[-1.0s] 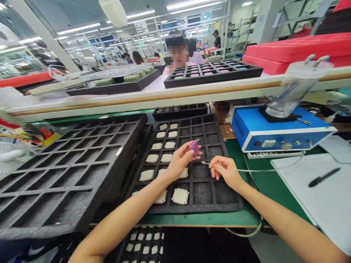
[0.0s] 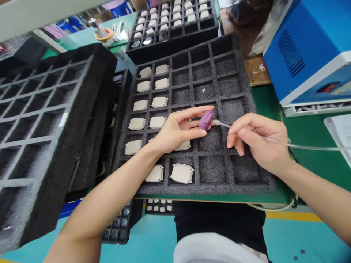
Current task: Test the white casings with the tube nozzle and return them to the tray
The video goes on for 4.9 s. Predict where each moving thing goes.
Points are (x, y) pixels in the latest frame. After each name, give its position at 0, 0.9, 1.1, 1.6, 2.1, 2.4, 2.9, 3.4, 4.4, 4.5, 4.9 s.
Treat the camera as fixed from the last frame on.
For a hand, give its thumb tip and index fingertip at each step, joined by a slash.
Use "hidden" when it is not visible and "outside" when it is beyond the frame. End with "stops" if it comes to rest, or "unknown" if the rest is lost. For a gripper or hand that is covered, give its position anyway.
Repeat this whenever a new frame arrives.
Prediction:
left hand: (208, 135)/(214, 109) (209, 137)/(216, 110) (210, 137)/(215, 110) (213, 136)/(214, 113) (212, 137)/(213, 114) stops

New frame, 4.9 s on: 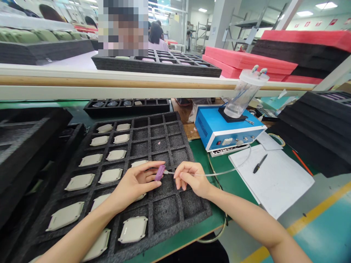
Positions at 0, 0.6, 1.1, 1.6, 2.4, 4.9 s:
left hand: (164, 183)/(165, 164) (164, 183)/(165, 164) (164, 183)/(165, 164) (164, 184)/(165, 165) (164, 183)/(165, 164) (126, 50)/(125, 43)

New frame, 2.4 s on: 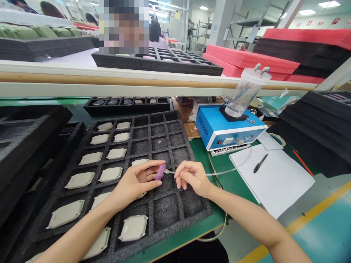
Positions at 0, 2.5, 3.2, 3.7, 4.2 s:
left hand: (164, 182)/(166, 163) (126, 47)/(126, 40) unknown

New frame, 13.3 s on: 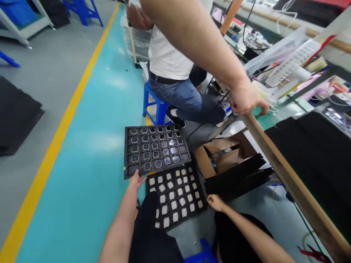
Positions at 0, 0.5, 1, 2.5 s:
black foam tray of dark-faced white casings: (156, 148) (156, 156) (155, 156) hidden
white watch casing: (148, 166) (149, 178) (148, 179) hidden
left hand: (139, 169)/(140, 169) (133, 187)/(135, 187) (128, 167)/(127, 166) unknown

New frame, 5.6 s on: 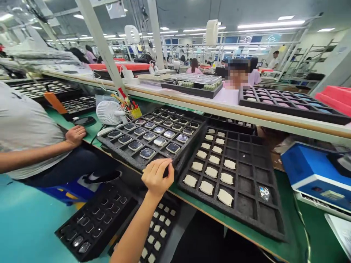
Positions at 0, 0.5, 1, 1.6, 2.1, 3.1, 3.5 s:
white watch casing: (173, 148) (176, 143) (203, 145) (252, 157) (242, 164) (252, 166) (252, 167)
left hand: (170, 165)/(173, 162) (176, 144)/(181, 141) (208, 153)/(206, 137) (251, 160)/(251, 154) (245, 168)/(250, 165) (253, 175)/(256, 164) (254, 176)/(257, 165)

